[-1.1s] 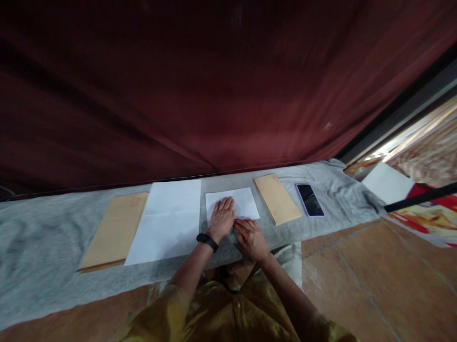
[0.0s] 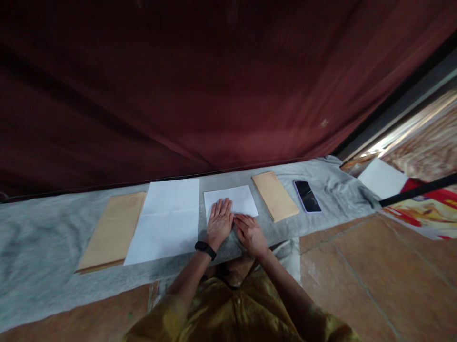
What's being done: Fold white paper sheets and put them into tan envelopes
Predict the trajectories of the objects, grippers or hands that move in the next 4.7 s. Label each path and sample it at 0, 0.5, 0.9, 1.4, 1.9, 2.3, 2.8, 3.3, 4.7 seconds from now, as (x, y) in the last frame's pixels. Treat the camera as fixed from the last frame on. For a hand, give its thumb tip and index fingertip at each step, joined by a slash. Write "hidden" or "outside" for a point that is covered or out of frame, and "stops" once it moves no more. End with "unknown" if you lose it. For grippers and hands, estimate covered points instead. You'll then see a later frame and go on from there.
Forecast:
left hand: (231, 215)/(232, 203) (228, 233)/(229, 218) (230, 231)/(227, 214) (228, 229)/(218, 214) (237, 209)/(233, 197) (226, 205)/(219, 194) (224, 208)/(222, 196) (228, 214)/(226, 200) (224, 231)/(221, 217)
right hand: (237, 227)/(230, 219) (226, 218)/(221, 209) (228, 207)/(227, 196) (239, 203)/(240, 192) (240, 204)/(241, 192) (239, 204)/(241, 192) (237, 200)/(236, 192) (227, 204)/(226, 196) (246, 203)/(246, 206)

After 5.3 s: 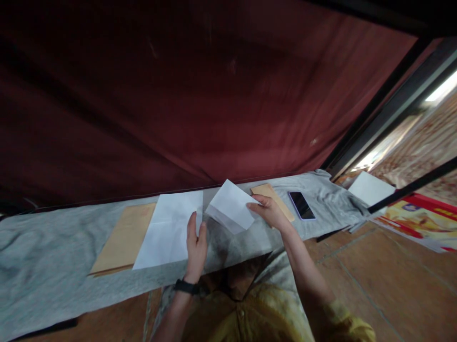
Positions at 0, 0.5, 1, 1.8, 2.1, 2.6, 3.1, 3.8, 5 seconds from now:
folded white paper sheet: (232, 206) (229, 203) (220, 228) (221, 228) (225, 223) (230, 223) (233, 227) (231, 224) (227, 213)
left hand: (203, 225)/(196, 214) (203, 219)/(214, 213) unknown
right hand: (248, 203)/(245, 205) (241, 223)/(232, 212) (229, 252)/(220, 240) (234, 248)/(228, 238) (237, 242)/(231, 237) (245, 236)/(242, 237) (250, 234)/(252, 222) (247, 232)/(247, 226) (243, 214)/(242, 209)

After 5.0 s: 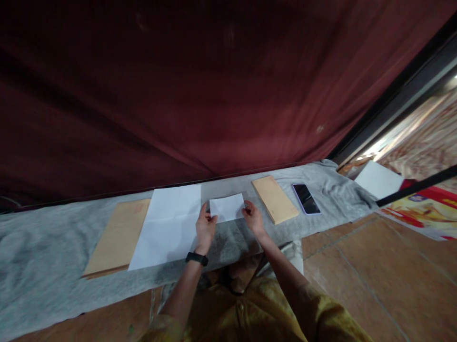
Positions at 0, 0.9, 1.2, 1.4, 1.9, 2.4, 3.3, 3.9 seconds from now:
left hand: (216, 216)/(207, 204) (207, 223)/(223, 206) (208, 223)/(225, 208) (209, 222)/(225, 210) (228, 221)/(230, 207) (231, 224)/(231, 209) (237, 219)/(234, 206) (231, 218)/(223, 206)
right hand: (243, 210)/(243, 203) (250, 212)/(240, 203) (252, 215)/(241, 207) (238, 219)/(232, 209) (234, 214)/(230, 207) (225, 216)/(222, 207) (240, 219)/(240, 206) (238, 218)/(241, 205)

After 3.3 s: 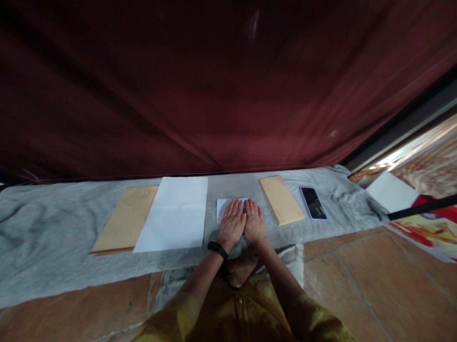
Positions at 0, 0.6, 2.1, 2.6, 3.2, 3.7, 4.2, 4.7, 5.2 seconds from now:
left hand: (241, 215)/(239, 202) (235, 214)/(228, 201) (237, 215)/(227, 201) (230, 220)/(222, 207) (227, 239)/(217, 224) (248, 223)/(242, 206) (242, 212)/(234, 201) (233, 214)/(226, 202) (229, 218)/(221, 205)
right hand: (244, 216)/(245, 203) (241, 214)/(246, 203) (248, 225)/(248, 212) (237, 217)/(238, 205) (237, 217)/(239, 204) (242, 219)/(238, 206) (242, 218)/(239, 204) (239, 216)/(242, 204) (242, 219)/(248, 206)

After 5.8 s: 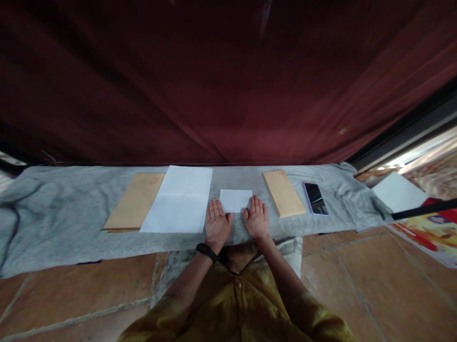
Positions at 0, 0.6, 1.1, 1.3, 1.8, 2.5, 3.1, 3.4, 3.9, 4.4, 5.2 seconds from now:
left hand: (230, 214)/(218, 202) (243, 220)/(242, 206) (244, 223)/(241, 207) (244, 223)/(244, 208) (242, 223)/(241, 209) (243, 222)/(240, 207) (242, 206)/(238, 194) (237, 206)/(230, 193) (228, 214)/(222, 200) (228, 214)/(222, 200) (219, 213)/(211, 199)
right hand: (245, 210)/(252, 198) (246, 211)/(252, 199) (252, 214)/(256, 202) (253, 213)/(257, 202) (233, 205)/(231, 196) (246, 204)/(247, 194) (248, 206)/(249, 196) (248, 206)/(249, 195) (252, 206)/(253, 197) (248, 195)/(243, 188) (247, 198)/(241, 196)

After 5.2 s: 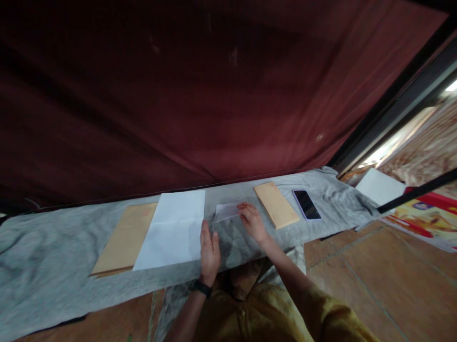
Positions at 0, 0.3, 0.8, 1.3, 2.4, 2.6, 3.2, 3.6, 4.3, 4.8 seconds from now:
left hand: (215, 235)/(207, 221) (220, 235)/(215, 221) (230, 237)/(229, 223) (239, 229)/(236, 216) (228, 242)/(216, 228) (230, 252)/(219, 237) (232, 254)/(228, 239) (223, 251)/(229, 243) (233, 235)/(234, 230) (233, 225)/(230, 212)
right hand: (242, 215)/(235, 214) (245, 229)/(238, 229) (244, 230)/(238, 227) (246, 228)/(244, 217) (246, 228)/(244, 217) (245, 228)/(244, 217) (246, 228)/(244, 217) (246, 228)/(244, 217) (245, 228)/(244, 217) (242, 223)/(239, 215)

